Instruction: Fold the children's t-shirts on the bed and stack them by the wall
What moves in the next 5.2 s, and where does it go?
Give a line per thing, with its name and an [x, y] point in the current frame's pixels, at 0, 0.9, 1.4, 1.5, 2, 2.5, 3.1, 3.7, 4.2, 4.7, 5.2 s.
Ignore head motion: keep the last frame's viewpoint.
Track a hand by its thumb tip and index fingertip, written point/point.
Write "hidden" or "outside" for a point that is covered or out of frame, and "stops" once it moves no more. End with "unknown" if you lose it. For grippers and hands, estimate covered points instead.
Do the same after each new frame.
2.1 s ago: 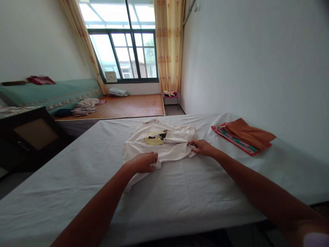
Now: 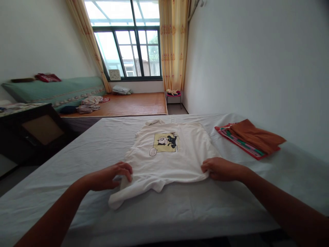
white cartoon-print t-shirt: [167, 154] [172, 141] [172, 143] stops
left hand: [120, 184]/[131, 183] [139, 144]/[139, 141] [139, 149]/[142, 146] [139, 151]/[142, 147] [150, 149]/[153, 148] [158, 157]/[166, 156] [159, 157]/[163, 151] [147, 148]/[149, 146] [149, 148]/[156, 146] [153, 149]/[158, 148] [155, 152]/[155, 144]
right hand: [214, 174]/[207, 176] [207, 142]/[205, 137] [210, 145]/[206, 140] [211, 146]/[207, 143] [194, 141]/[190, 141] [200, 143]/[200, 143] [182, 154]/[177, 147] [202, 140]/[202, 136] [194, 144]/[189, 140] [191, 145]/[188, 139] [190, 147]/[187, 140]

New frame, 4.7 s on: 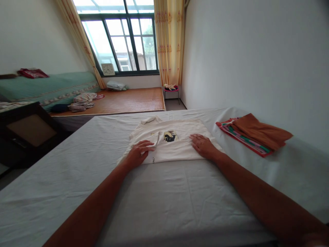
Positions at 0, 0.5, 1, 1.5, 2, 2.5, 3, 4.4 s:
right hand: [192, 144]/[188, 138] [190, 146]/[187, 138] [189, 145]/[186, 137] [193, 141]/[191, 135] [187, 136]/[185, 131] [176, 135]/[174, 130] [191, 129]/[191, 125] [196, 121]/[195, 116]

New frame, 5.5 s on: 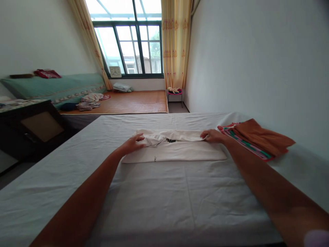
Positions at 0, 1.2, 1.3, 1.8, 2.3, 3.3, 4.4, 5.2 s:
left hand: [144, 146]/[145, 135] [152, 157]/[156, 153] [153, 158]/[156, 156] [153, 149]/[154, 151] [152, 156]/[153, 158] [150, 150]/[148, 142] [155, 151]/[155, 143] [148, 150]/[149, 142]
right hand: [206, 139]/[201, 137] [207, 137]/[200, 135] [198, 139]/[192, 139] [168, 160]/[160, 155] [172, 157]/[168, 160] [199, 138]/[200, 135] [185, 145]/[184, 138] [199, 139]/[200, 134]

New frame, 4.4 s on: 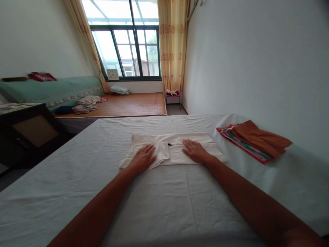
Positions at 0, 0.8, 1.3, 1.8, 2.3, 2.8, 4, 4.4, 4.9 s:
white cartoon-print t-shirt: [173, 150] [174, 150] [176, 150] [175, 151] [167, 151] [164, 150] [146, 150] stops
left hand: [155, 155]/[155, 147] [148, 154]/[148, 146] [141, 151]/[140, 144] [139, 149]/[141, 145] [139, 150]/[140, 146] [139, 151]/[140, 146] [134, 150]/[138, 139] [131, 154]/[136, 145] [132, 152]/[136, 145]
right hand: [185, 148]/[184, 140] [199, 142]/[200, 137] [207, 140]/[209, 135] unknown

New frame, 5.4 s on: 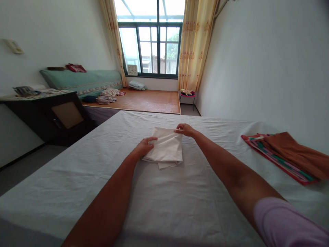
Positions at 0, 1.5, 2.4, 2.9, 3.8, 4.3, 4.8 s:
white cartoon-print t-shirt: [166, 146] [166, 148] [168, 144] [168, 148] [182, 149] [202, 141] [251, 138]
left hand: [154, 147]/[157, 140] [159, 144]/[159, 138] [156, 143]/[157, 138] [157, 143]/[157, 138] [170, 150]/[172, 143] [166, 147]/[167, 143] [167, 146]/[167, 142]
right hand: [174, 132]/[176, 131] [171, 141]/[170, 136] [160, 164]/[156, 155] unknown

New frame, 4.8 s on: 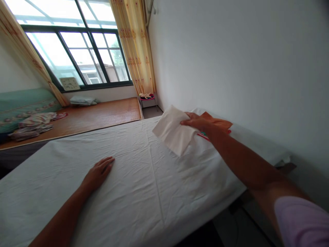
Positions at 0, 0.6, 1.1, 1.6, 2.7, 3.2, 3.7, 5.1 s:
white cartoon-print t-shirt: [175, 130] [218, 126] [214, 126] [212, 124] [211, 126] [204, 122] [143, 124] [30, 173]
stack of folded colorful shirts: [216, 126] [216, 126] [216, 126] [216, 126] [212, 138] [206, 136] [147, 142] [96, 160]
left hand: [112, 166]/[116, 160] [112, 165]/[115, 159] [110, 167]/[114, 161] [110, 167]/[114, 160] [111, 168]/[116, 160] [111, 168]/[116, 161] [103, 168]/[109, 162] [40, 167]/[44, 167]
right hand: [181, 125]/[178, 119] [198, 127]/[198, 120] [197, 128]/[201, 122] [198, 129]/[201, 122] [220, 124]/[234, 118] [214, 121]/[211, 124] [156, 126]/[151, 130] [61, 124]/[74, 125]

